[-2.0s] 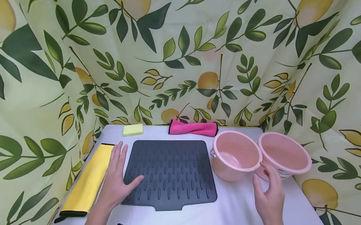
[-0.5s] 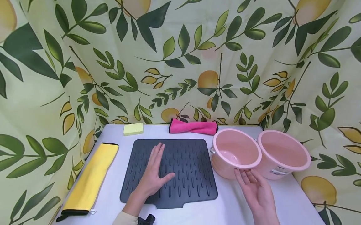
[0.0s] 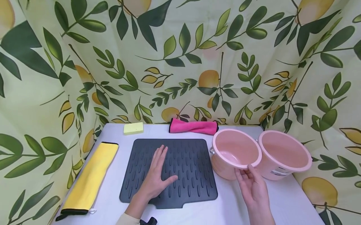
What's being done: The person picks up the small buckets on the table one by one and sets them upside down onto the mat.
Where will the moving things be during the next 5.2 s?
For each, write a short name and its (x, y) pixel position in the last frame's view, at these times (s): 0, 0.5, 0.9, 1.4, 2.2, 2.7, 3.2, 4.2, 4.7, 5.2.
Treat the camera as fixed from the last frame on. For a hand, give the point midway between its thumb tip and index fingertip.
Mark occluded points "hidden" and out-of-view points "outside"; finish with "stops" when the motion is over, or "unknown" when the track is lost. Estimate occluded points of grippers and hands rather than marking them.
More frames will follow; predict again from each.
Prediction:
small pink plastic bucket: (235, 154) (234, 152) (228, 150) (223, 147) (214, 149) (205, 151) (198, 151) (189, 151) (171, 149) (152, 148)
left hand: (174, 162) (176, 163) (177, 162) (180, 162) (183, 160) (184, 160) (179, 157) (172, 155) (154, 154) (133, 153)
right hand: (253, 163) (255, 163) (253, 162) (250, 162) (244, 163) (236, 165) (229, 165) (216, 169) (224, 169) (243, 170)

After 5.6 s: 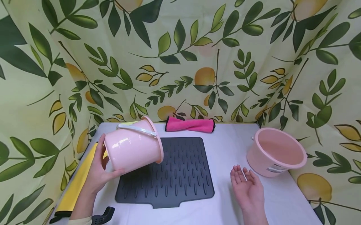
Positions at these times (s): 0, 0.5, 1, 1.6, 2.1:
small pink plastic bucket: (134, 148) (129, 149) (128, 150) (132, 156) (139, 157)
left hand: (114, 153) (111, 154) (113, 154) (124, 155) (141, 152)
right hand: (251, 170) (260, 170) (264, 171) (267, 173) (270, 174)

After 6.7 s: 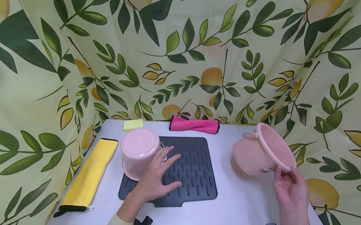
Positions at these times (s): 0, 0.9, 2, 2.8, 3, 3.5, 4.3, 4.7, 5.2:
small pink plastic bucket with label: (263, 151) (250, 153) (229, 154) (217, 151) (216, 151) (211, 149) (207, 142) (202, 140) (198, 138)
left hand: (183, 171) (186, 170) (197, 164) (197, 158) (195, 157) (193, 155) (190, 149) (187, 147) (185, 145)
right hand: (296, 166) (285, 166) (262, 168) (249, 167) (248, 166) (240, 162) (234, 163) (241, 163) (247, 162)

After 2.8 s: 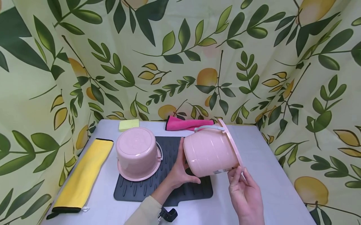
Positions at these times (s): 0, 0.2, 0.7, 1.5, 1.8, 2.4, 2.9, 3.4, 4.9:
small pink plastic bucket with label: (213, 151) (211, 151) (207, 148) (203, 141) (198, 140) (194, 137) (192, 139) (191, 141) (190, 155)
left hand: (192, 158) (191, 156) (189, 155) (186, 148) (183, 146) (181, 144) (181, 145) (181, 144) (198, 158)
right hand: (243, 165) (242, 164) (235, 161) (229, 162) (236, 162) (242, 161) (244, 160) (242, 159) (247, 161)

